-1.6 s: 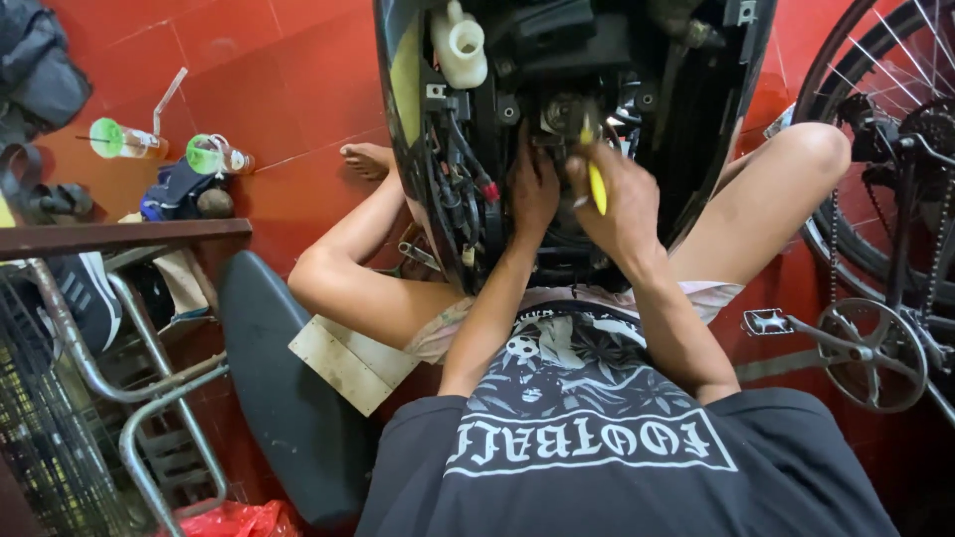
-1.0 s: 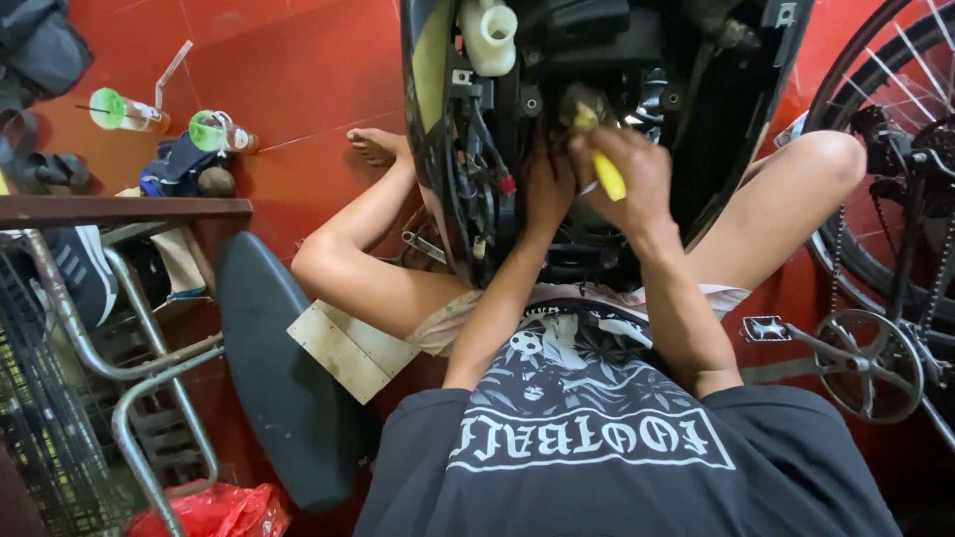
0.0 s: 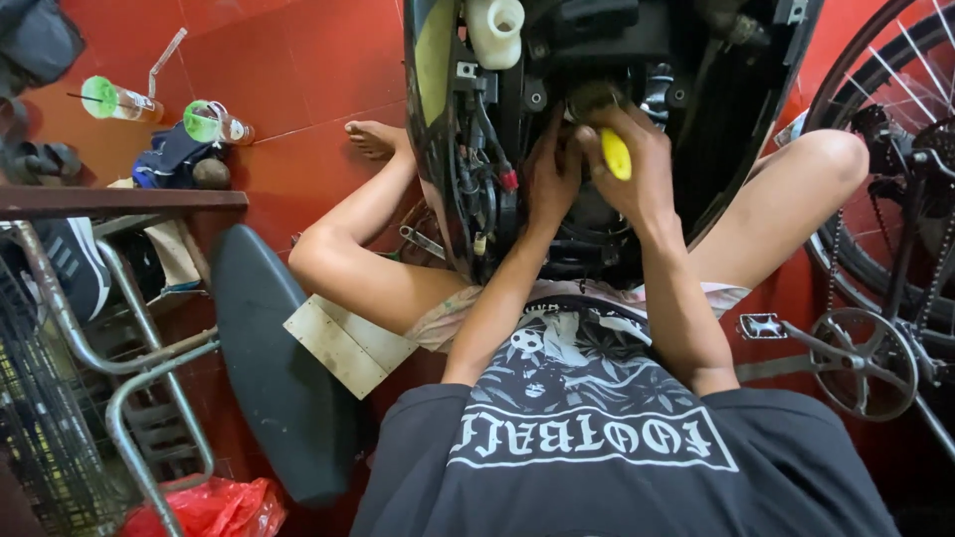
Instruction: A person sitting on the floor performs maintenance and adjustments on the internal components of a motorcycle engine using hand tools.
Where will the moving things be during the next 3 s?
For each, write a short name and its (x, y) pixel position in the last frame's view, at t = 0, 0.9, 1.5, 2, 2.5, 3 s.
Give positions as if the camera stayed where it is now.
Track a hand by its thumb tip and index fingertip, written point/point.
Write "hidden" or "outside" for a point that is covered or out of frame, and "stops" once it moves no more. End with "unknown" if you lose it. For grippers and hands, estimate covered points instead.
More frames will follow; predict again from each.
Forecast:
yellow-handled paintbrush: (607, 140) (584, 177) (593, 182) (565, 173) (569, 161) (570, 159)
thin white-handled brush: hidden hidden (606, 235) (640, 219) outside outside
left hand: (576, 140)/(562, 107) (582, 163)/(543, 110) (577, 164)/(573, 119) (574, 154)/(569, 116) (584, 150)/(573, 118) (586, 149)/(577, 117)
right hand: (580, 132)/(584, 121) (565, 177)/(558, 172) (574, 203)/(580, 170) (606, 197)/(608, 138) (564, 50)/(602, 9) (579, 26)/(575, 7)

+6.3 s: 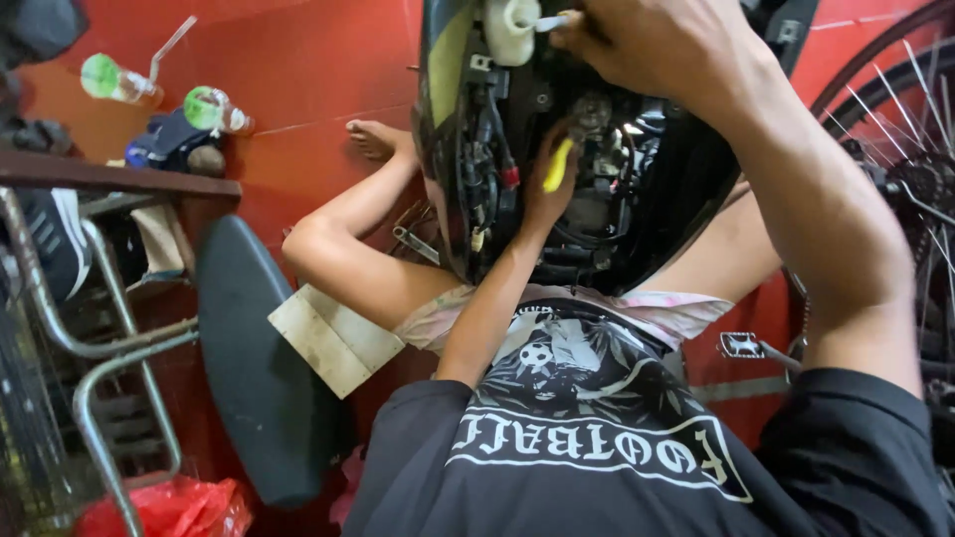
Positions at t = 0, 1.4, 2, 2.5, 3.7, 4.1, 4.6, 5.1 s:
yellow-handled paintbrush: (561, 158) (590, 155) (608, 144) (606, 175) (556, 156) (604, 165) (709, 179) (702, 201)
thin white-handled brush: (555, 22) (631, 131) (633, 130) (636, 129) hidden (569, 136) (557, 174) (568, 178)
left hand: (576, 150)/(567, 123) (583, 174)/(562, 125) (580, 165)/(554, 114) (592, 177)/(585, 125) (593, 175)/(595, 129) (601, 184)/(590, 147) (599, 209)/(586, 188) (597, 204)/(584, 203)
right hand: (581, 26)/(635, 31) (572, 132)/(594, 135) (589, 118)/(606, 132) (583, 156)/(611, 147) (598, 190)/(597, 156) (575, 200)/(607, 158) (687, 148)/(694, 143) (685, 181)/(688, 189)

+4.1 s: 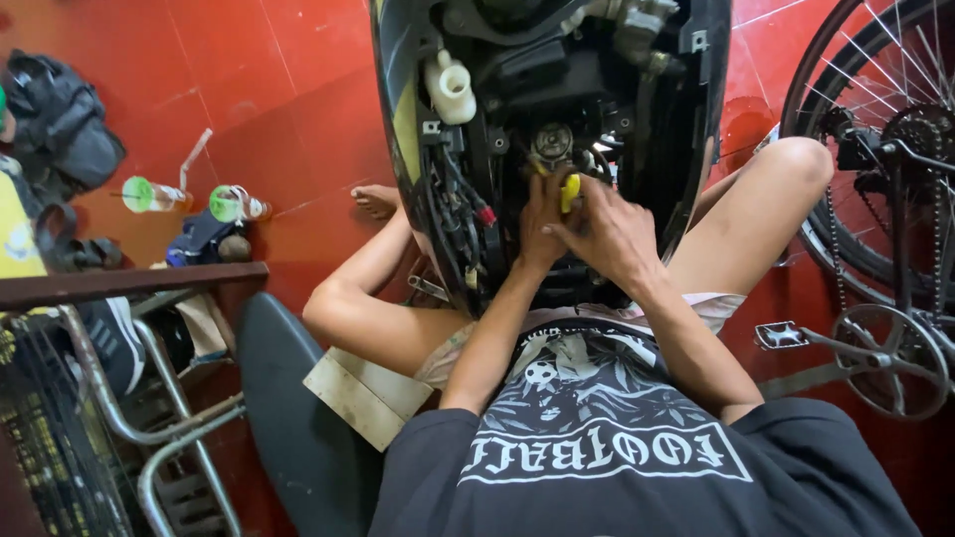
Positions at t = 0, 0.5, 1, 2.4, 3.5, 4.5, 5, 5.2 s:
yellow-handled paintbrush: (570, 188) (659, 183) (666, 203) (637, 196) (602, 201) (600, 222) (570, 214) (607, 206)
thin white-handled brush: (539, 167) (535, 203) (542, 206) (544, 202) (534, 210) (524, 255) (492, 258) (540, 234)
left hand: (579, 203)/(560, 172) (581, 227)/(564, 211) (574, 224)/(563, 225) (565, 224)/(567, 217) (546, 220)/(530, 191) (534, 245)/(537, 224) (516, 251)/(499, 236) (560, 249)/(550, 225)
right hand: (551, 225)/(571, 181) (631, 160)/(638, 154) (645, 188)/(651, 194) (617, 197)/(624, 174) (586, 198)/(593, 185) (577, 226)/(580, 207) (558, 216)/(564, 210) (598, 200)/(603, 196)

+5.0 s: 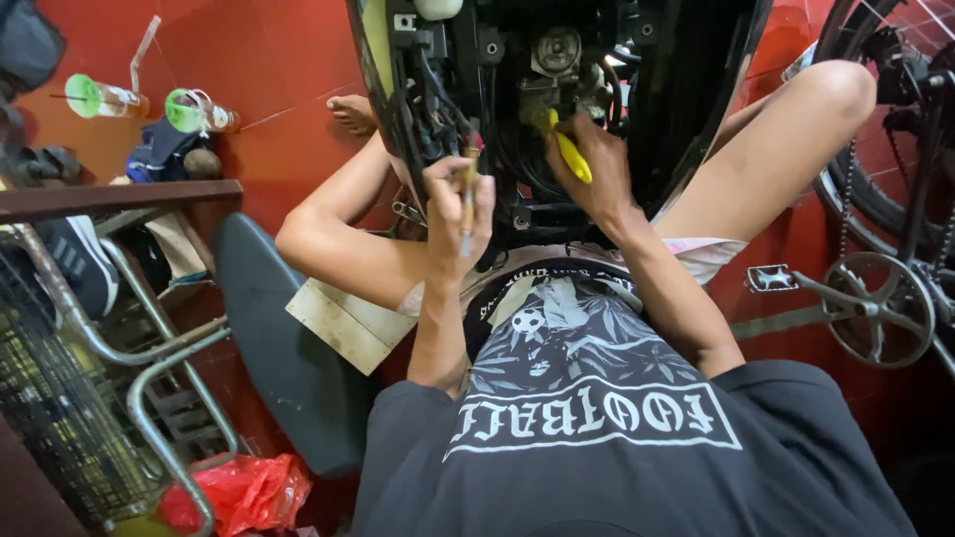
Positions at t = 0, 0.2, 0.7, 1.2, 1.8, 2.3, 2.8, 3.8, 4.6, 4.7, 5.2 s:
yellow-handled paintbrush: (561, 140) (605, 132) (596, 123) (597, 154) (600, 148) (592, 144) (588, 123) (586, 57) (602, 42) (594, 62) (605, 40)
thin white-handled brush: (469, 191) (525, 164) (523, 126) (534, 125) (530, 137) (531, 121) (536, 104) (538, 84) (551, 29) (553, 28) (537, 53)
left hand: (496, 184)/(477, 165) (547, 182)/(537, 153) (534, 130)/(525, 116) (535, 137)/(534, 120) (534, 156)/(528, 151) (538, 135)/(532, 131) (532, 136)/(528, 125) (530, 109)/(528, 94) (520, 70)/(532, 51) (519, 69)/(531, 49) (525, 80)/(541, 61)
right hand: (547, 143)/(554, 135) (595, 125)/(601, 120) (587, 118)/(597, 110) (581, 156)/(594, 148) (582, 150)/(602, 144) (578, 142)/(591, 137) (573, 125)/(584, 113) (571, 51)/(583, 46) (578, 43)/(595, 41) (580, 53)/(597, 49) (584, 45)/(601, 32)

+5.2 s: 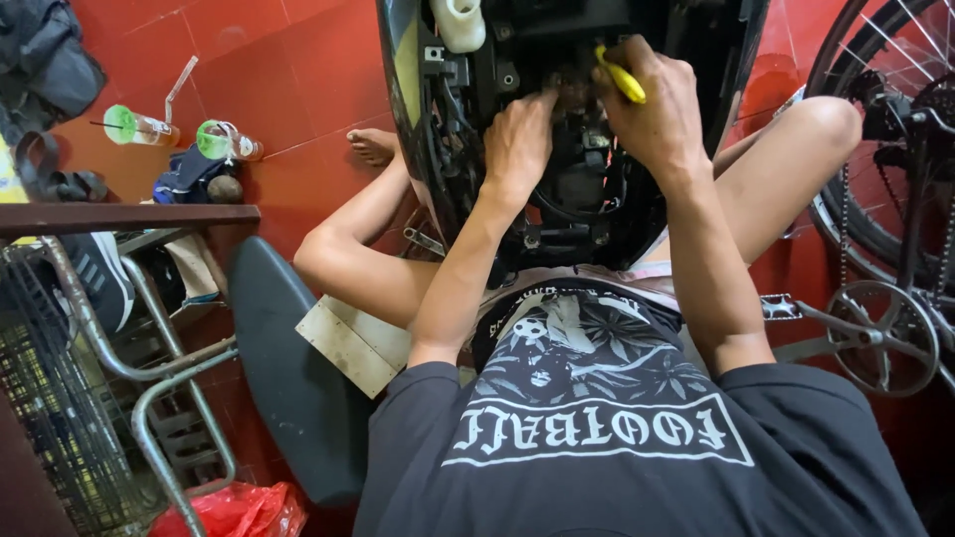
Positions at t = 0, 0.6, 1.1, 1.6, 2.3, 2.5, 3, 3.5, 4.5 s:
yellow-handled paintbrush: (616, 75) (559, 96) (573, 85) (560, 99) (613, 105) (613, 106) (606, 134) (582, 127) (585, 152)
thin white-handled brush: (554, 87) hidden hidden hidden (556, 100) (551, 96) (563, 83) (571, 76) (574, 74)
left hand: (542, 110)/(557, 94) (554, 154)/(565, 157) (569, 149)/(581, 158) (570, 150)/(577, 166) (546, 129)/(560, 108) (544, 127)/(561, 103) (541, 106)/(554, 85) stops
right hand: (597, 78)/(613, 68) (552, 104)/(540, 81) (568, 92)/(560, 74) (550, 100)/(540, 81) (590, 101)/(592, 92) (605, 100)/(597, 106) (588, 139)/(591, 125) (576, 143)/(574, 112) (563, 163)/(581, 121)

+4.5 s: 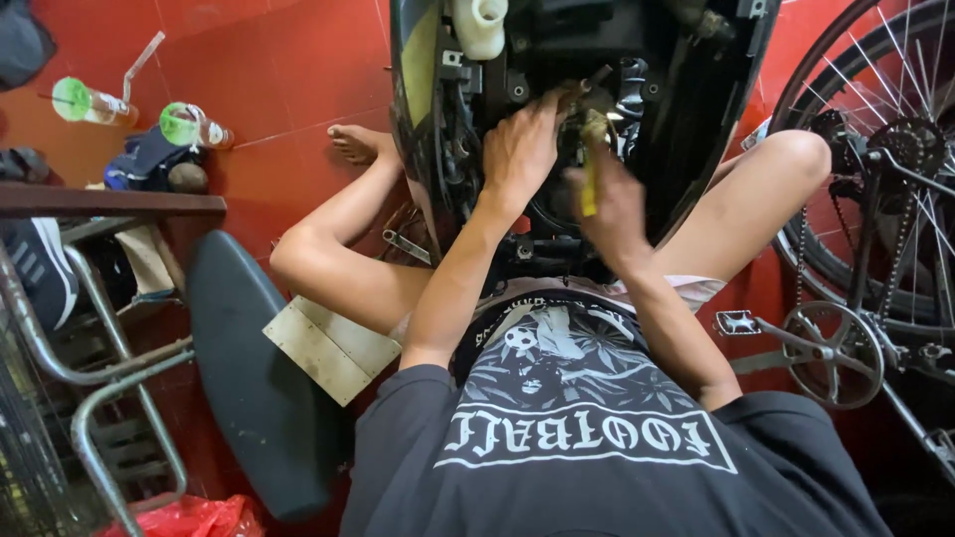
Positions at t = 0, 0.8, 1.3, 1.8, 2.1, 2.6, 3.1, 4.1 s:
yellow-handled paintbrush: (591, 164) (577, 174) (581, 171) (580, 159) (573, 182) (561, 177) (573, 165) (586, 179)
right hand: (568, 174)/(590, 134) (559, 202)/(573, 167) (557, 202)/(577, 165) (561, 184)/(578, 157) (558, 208)/(572, 181) (553, 200)/(556, 164) (563, 186)/(572, 151) (577, 200)/(585, 163)

